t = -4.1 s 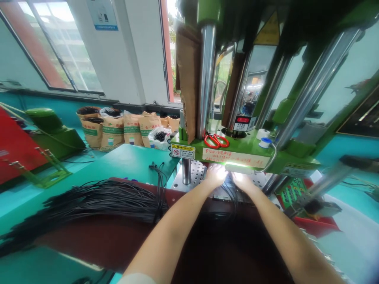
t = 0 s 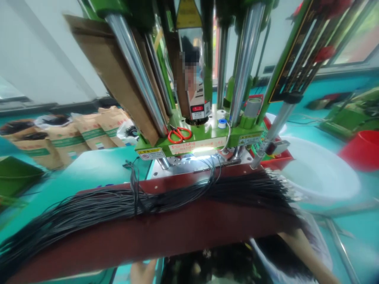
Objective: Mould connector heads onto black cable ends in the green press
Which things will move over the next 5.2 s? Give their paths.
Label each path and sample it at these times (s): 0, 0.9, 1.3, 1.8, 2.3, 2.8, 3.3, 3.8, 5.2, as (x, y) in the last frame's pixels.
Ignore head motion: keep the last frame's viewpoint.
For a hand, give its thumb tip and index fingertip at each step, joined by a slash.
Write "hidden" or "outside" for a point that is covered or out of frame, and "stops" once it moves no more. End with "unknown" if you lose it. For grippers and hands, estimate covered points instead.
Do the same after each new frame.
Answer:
second bunch of black cables: hidden hidden hidden hidden (258, 182) (248, 184) (248, 188) (246, 191) (254, 250)
left hand: (157, 245)/(153, 244) outside/(163, 262) (245, 188)/(238, 175) (242, 181)/(239, 183) (246, 190)/(239, 197) (230, 187)/(227, 186) (231, 189)/(230, 187) (227, 186)/(228, 188) (257, 223)/(260, 234)
right hand: (275, 223)/(278, 226) (278, 229)/(277, 226) (283, 228)/(280, 225) (299, 257)/(283, 232) (277, 211)/(266, 181) (281, 175)/(273, 171) (283, 183)/(275, 180) (284, 190)/(277, 187) (235, 219)/(216, 210)

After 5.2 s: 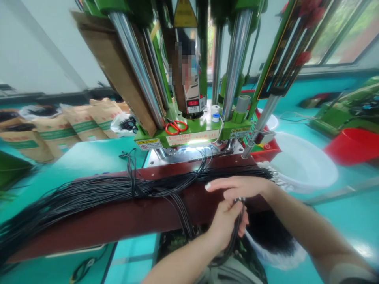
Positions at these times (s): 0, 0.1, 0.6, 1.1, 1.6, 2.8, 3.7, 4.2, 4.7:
second bunch of black cables: (238, 221) (239, 219) (220, 195) (212, 201) (226, 204) (226, 202) (224, 201) (225, 205) (225, 205)
metal connector jig bar: hidden hidden hidden (226, 158) (233, 170) (231, 172) (228, 174) (231, 175) (228, 177)
left hand: (242, 199)/(245, 209) (243, 196)/(247, 207) (224, 179)/(224, 184) (214, 182)/(216, 186) (240, 193)/(234, 198) (235, 188)/(233, 195) (236, 190)/(229, 195) (231, 185)/(230, 195) (230, 184)/(228, 195)
right hand: (223, 195)/(208, 190) (222, 194)/(206, 188) (224, 157)/(216, 154) (231, 161)/(229, 161) (244, 181)/(241, 191) (243, 187)/(239, 180) (240, 190)/(236, 182) (242, 188)/(238, 181) (241, 190)/(235, 183)

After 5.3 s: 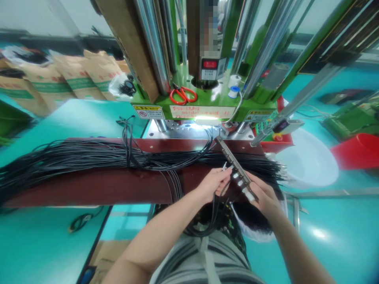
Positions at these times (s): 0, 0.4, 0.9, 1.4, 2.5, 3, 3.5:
second bunch of black cables: (223, 193) (221, 193) (223, 189) (223, 191) (221, 189) (220, 190) (232, 174)
metal connector jig bar: (236, 166) (234, 168) (236, 168) (231, 170) (231, 171) (228, 172) (248, 159)
left hand: (234, 167)/(224, 180) (231, 168)/(219, 180) (220, 160)/(226, 170) (224, 165)/(223, 176) (216, 161)/(217, 169) (214, 162)/(216, 169) (215, 167)/(219, 166)
right hand: (248, 182)/(242, 172) (248, 182)/(242, 173) (249, 181)/(243, 172) (247, 184)/(240, 174) (248, 183)/(240, 175) (243, 188)/(237, 176) (264, 171)/(259, 164)

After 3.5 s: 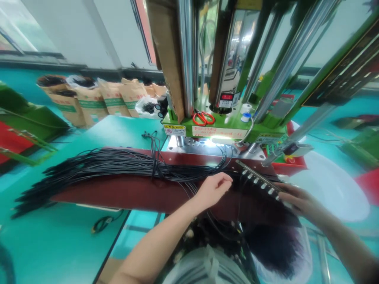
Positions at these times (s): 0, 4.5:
first bunch of black cables: (226, 156) (234, 155)
left hand: (229, 183)/(232, 182) (235, 140)/(240, 142)
right hand: (277, 192)/(271, 185) (240, 122)/(237, 125)

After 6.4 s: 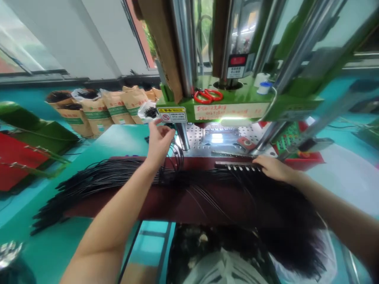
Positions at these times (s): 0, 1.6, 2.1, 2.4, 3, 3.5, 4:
second bunch of black cables: (243, 181) (233, 154) (233, 148) (231, 151) (230, 150) (229, 151) (232, 154)
left hand: (173, 132)/(170, 126) (233, 141)/(234, 142) (219, 134)/(222, 135) (214, 135)/(215, 133) (213, 137)/(214, 134) (218, 138)/(219, 135) (224, 133)/(225, 132)

